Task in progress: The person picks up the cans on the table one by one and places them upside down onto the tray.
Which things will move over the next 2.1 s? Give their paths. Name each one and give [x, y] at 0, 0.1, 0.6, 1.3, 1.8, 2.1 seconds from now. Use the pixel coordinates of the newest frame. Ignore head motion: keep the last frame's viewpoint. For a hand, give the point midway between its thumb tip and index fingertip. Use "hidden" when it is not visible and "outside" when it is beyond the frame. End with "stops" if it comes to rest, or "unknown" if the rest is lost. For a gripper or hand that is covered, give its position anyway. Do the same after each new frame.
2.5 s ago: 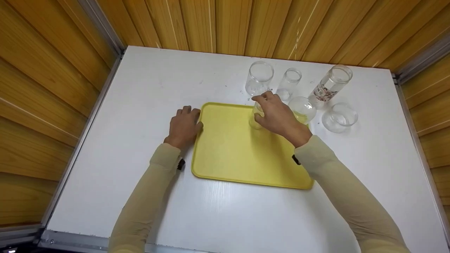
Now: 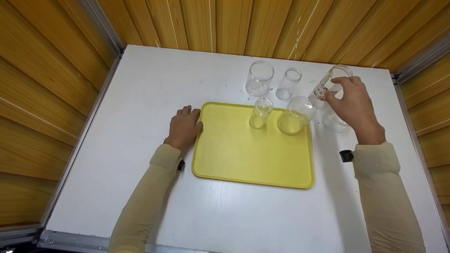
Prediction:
right hand: [332, 89] [335, 91] [342, 97] [345, 104] [342, 107] [339, 108]

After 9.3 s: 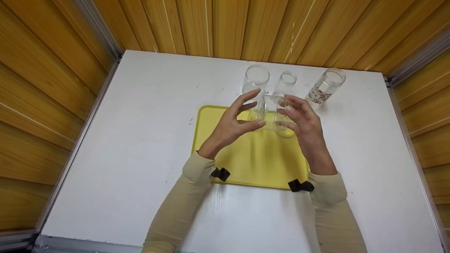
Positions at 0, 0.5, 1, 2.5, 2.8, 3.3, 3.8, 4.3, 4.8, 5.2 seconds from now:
short wide clear jar: [274, 112] [272, 114] [271, 115] [236, 108] [231, 107] [225, 107] [221, 109] [218, 113] [217, 116] [217, 117]
left hand: [266, 108] [269, 110] [267, 111] [239, 104] [234, 103] [230, 103] [230, 105] [229, 109] [229, 113] [229, 116]
right hand: [291, 104] [288, 105] [286, 107] [320, 120] [315, 127] [311, 138] stops

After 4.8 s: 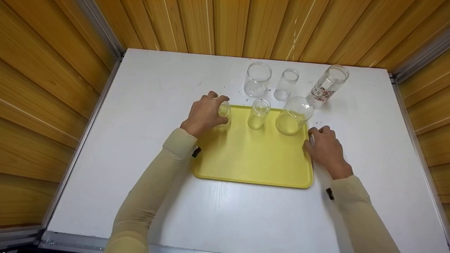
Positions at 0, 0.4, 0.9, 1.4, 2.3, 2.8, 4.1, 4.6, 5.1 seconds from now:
left hand: [231, 111] [231, 113] [229, 115] [230, 115] [230, 115] [239, 103] [268, 76] stops

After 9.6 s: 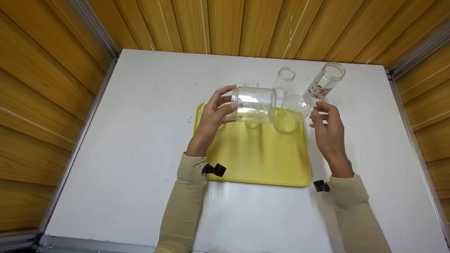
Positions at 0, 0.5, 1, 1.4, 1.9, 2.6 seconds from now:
large wide clear jar: [254, 105] [257, 107] [262, 110] stops
left hand: [239, 97] [242, 99] [246, 101] [248, 103] [248, 104] [233, 94]
right hand: [319, 109] [309, 104] [294, 103] [288, 107] [282, 111] [283, 109]

